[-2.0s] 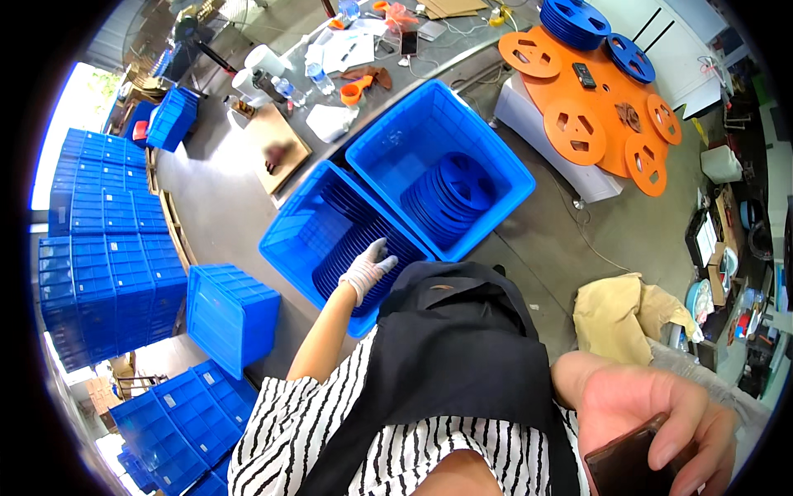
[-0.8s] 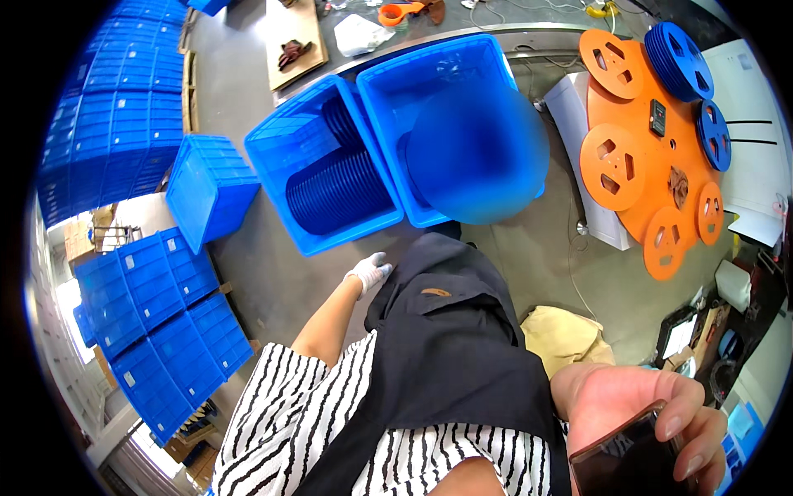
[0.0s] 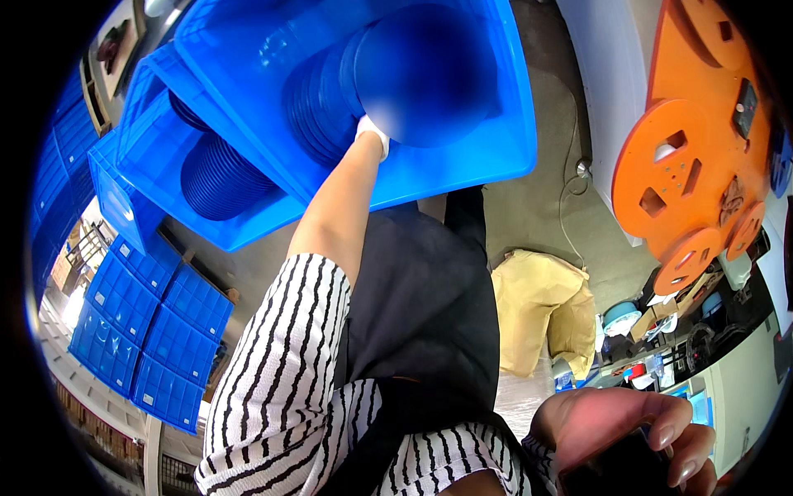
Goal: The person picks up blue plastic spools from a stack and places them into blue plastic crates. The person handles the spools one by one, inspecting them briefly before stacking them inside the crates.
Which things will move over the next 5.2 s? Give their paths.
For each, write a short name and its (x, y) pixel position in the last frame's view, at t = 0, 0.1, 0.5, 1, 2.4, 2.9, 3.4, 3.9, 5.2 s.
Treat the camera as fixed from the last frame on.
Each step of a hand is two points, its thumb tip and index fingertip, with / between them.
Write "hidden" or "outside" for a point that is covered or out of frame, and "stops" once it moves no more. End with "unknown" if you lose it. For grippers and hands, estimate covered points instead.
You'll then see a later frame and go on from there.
black smartphone: (616, 469) (624, 429) (632, 429) hidden hidden hidden hidden hidden hidden
blue plastic spool: (428, 72) (435, 72) (446, 71) (378, 127) outside (104, 319) (107, 277) (134, 243) (157, 185)
left hand: (394, 134)/(390, 121) (401, 109)/(387, 104) (440, 89)/(416, 80) (296, 180)/(295, 163) (121, 445)/(91, 409) (275, 446)/(224, 442) (266, 413)/(245, 415) (288, 388)/(253, 384) (152, 197)/(154, 187)

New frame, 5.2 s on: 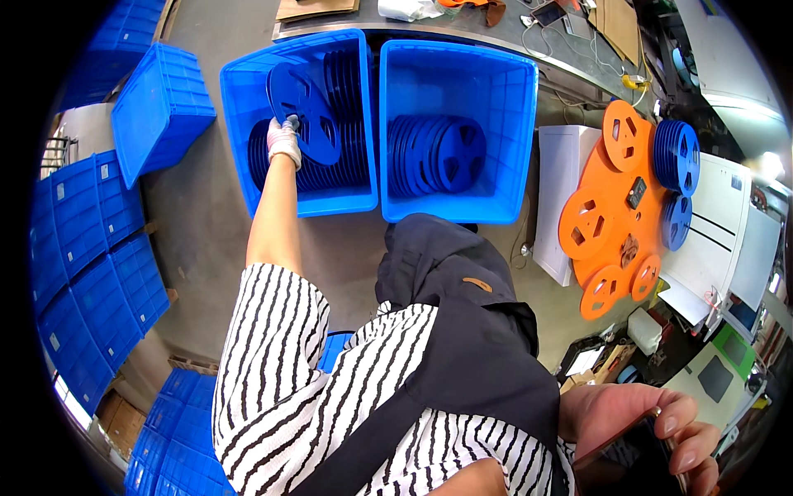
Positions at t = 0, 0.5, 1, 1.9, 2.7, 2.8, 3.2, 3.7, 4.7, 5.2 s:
black smartphone: (628, 461) (641, 424) (653, 410) (621, 259) (603, 268) (612, 275) (665, 346) (671, 428) outside outside
blue plastic spool: (305, 114) (315, 105) (327, 111) hidden hidden hidden hidden hidden hidden hidden
blue plastic spool: (461, 154) (461, 154) (461, 154) (461, 154) (480, 156) (484, 156) (495, 178) (524, 214) (300, 133) (397, 120)
left hand: (289, 119)/(287, 114) (298, 111)/(300, 102) (313, 116)/(291, 108) (419, 190)/(418, 182) (470, 162)/(459, 157) (469, 163)/(460, 158) (443, 194)/(436, 185) (446, 259)/(443, 240) (366, 219)/(356, 194) (390, 227)/(399, 214)
right hand: outside/(697, 495) (662, 478)/(719, 444) (671, 465)/(715, 426) (642, 263)/(663, 256) (623, 269)/(636, 258) (632, 280)/(646, 268) (672, 374)/(696, 359) (664, 455)/(685, 454) unknown

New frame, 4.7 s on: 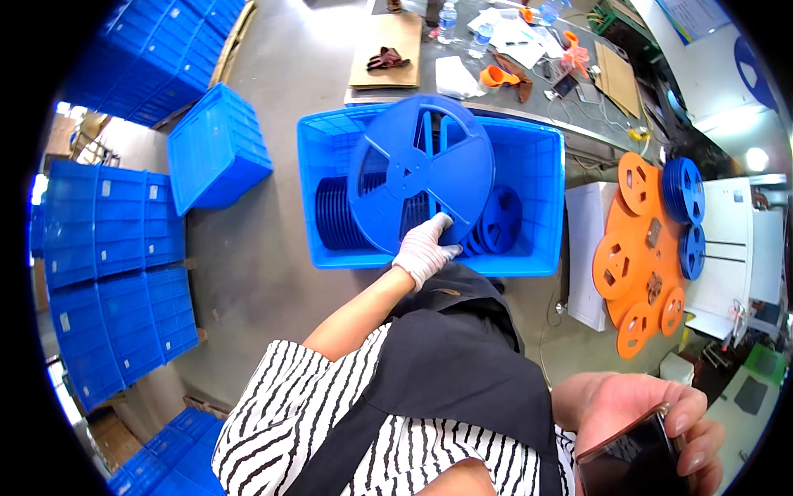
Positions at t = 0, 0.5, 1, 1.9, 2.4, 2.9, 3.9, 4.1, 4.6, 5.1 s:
black smartphone: (632, 458) (657, 429) (667, 383) (597, 222) (597, 201) (615, 223) (636, 324) (644, 327) (670, 267) (613, 258)
blue plastic spool: (414, 171) (484, 170) (481, 168) (371, 161) (386, 153) (389, 153) hidden hidden hidden hidden
left hand: (457, 247)/(449, 226) (472, 256)/(481, 245) (478, 253)/(485, 238) (375, 178)/(372, 174) (382, 165)/(382, 164) (381, 165)/(382, 164) (384, 233)/(376, 231) (384, 242)/(378, 241) (426, 259)/(418, 258) (489, 235)/(480, 236)

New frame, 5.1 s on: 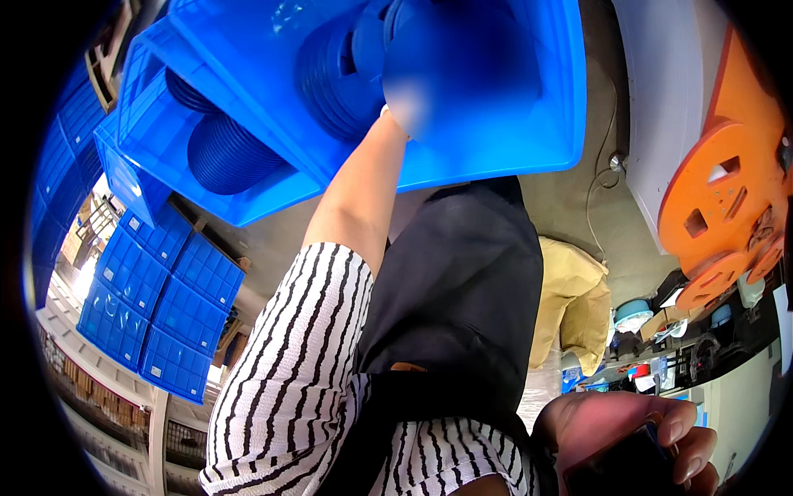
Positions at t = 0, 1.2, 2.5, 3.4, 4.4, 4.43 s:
black smartphone: (619, 465) hidden hidden outside hidden hidden
blue plastic spool: (461, 56) (104, 366) (91, 348) (97, 331) (99, 298) (100, 296)
left hand: (431, 82)/(422, 82) (162, 270)/(162, 258) (177, 314)/(170, 308) (190, 309)/(176, 301) (200, 274)/(184, 262) (202, 273)/(186, 260)

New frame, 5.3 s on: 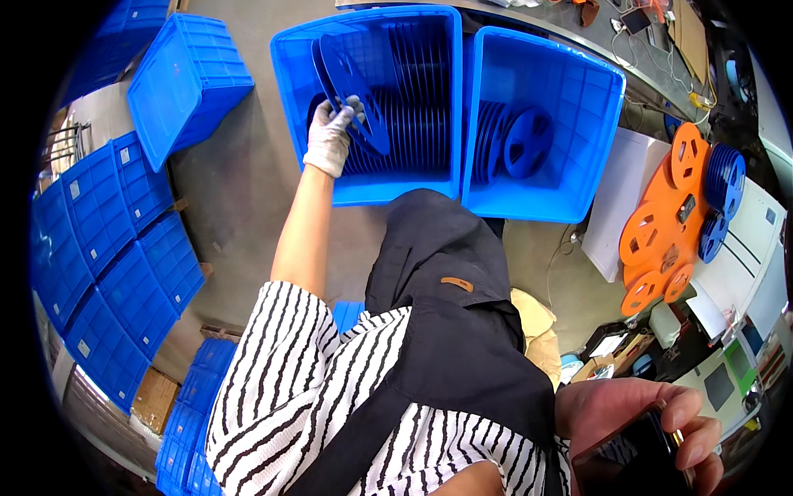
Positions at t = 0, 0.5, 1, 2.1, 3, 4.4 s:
black smartphone: (628, 458) (660, 423) (648, 475) outside (653, 269) (664, 380)
blue plastic spool: (352, 95) (386, 82) (383, 80) hidden hidden hidden
blue plastic spool: (528, 143) (528, 143) (528, 143) hidden (527, 151) (522, 158)
left hand: (351, 108)/(344, 99) (373, 89)/(374, 82) (368, 91)/(368, 83) (385, 194)/(379, 184) (507, 174)/(498, 170) (466, 176)/(460, 167)

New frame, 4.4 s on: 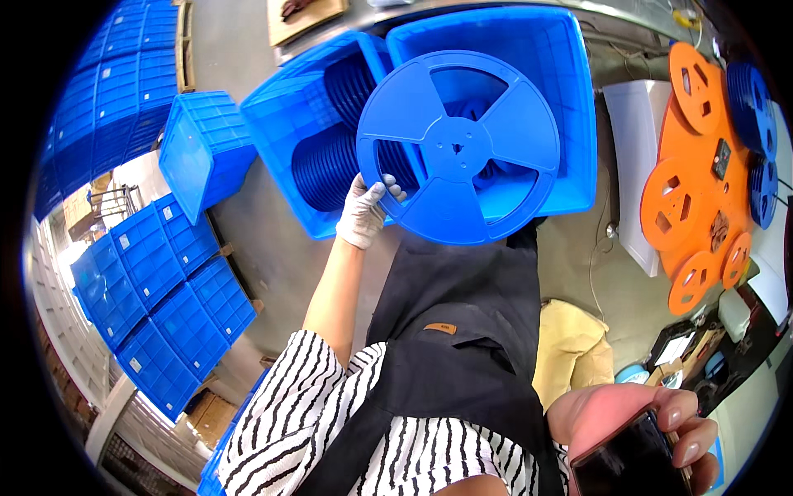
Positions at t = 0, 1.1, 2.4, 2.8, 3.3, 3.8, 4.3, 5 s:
black smartphone: (627, 460) outside outside outside outside outside outside outside
blue plastic spool: (456, 148) (323, 214) (318, 167) (325, 159) (317, 170) (283, 153) (319, 130) (336, 104)
left hand: (381, 185)/(376, 177) (366, 271)/(358, 242) (346, 254)/(347, 246) (346, 247)/(350, 234) (344, 230)/(329, 203) (271, 164)/(271, 158) (296, 139)/(298, 135) (344, 191)/(341, 189)

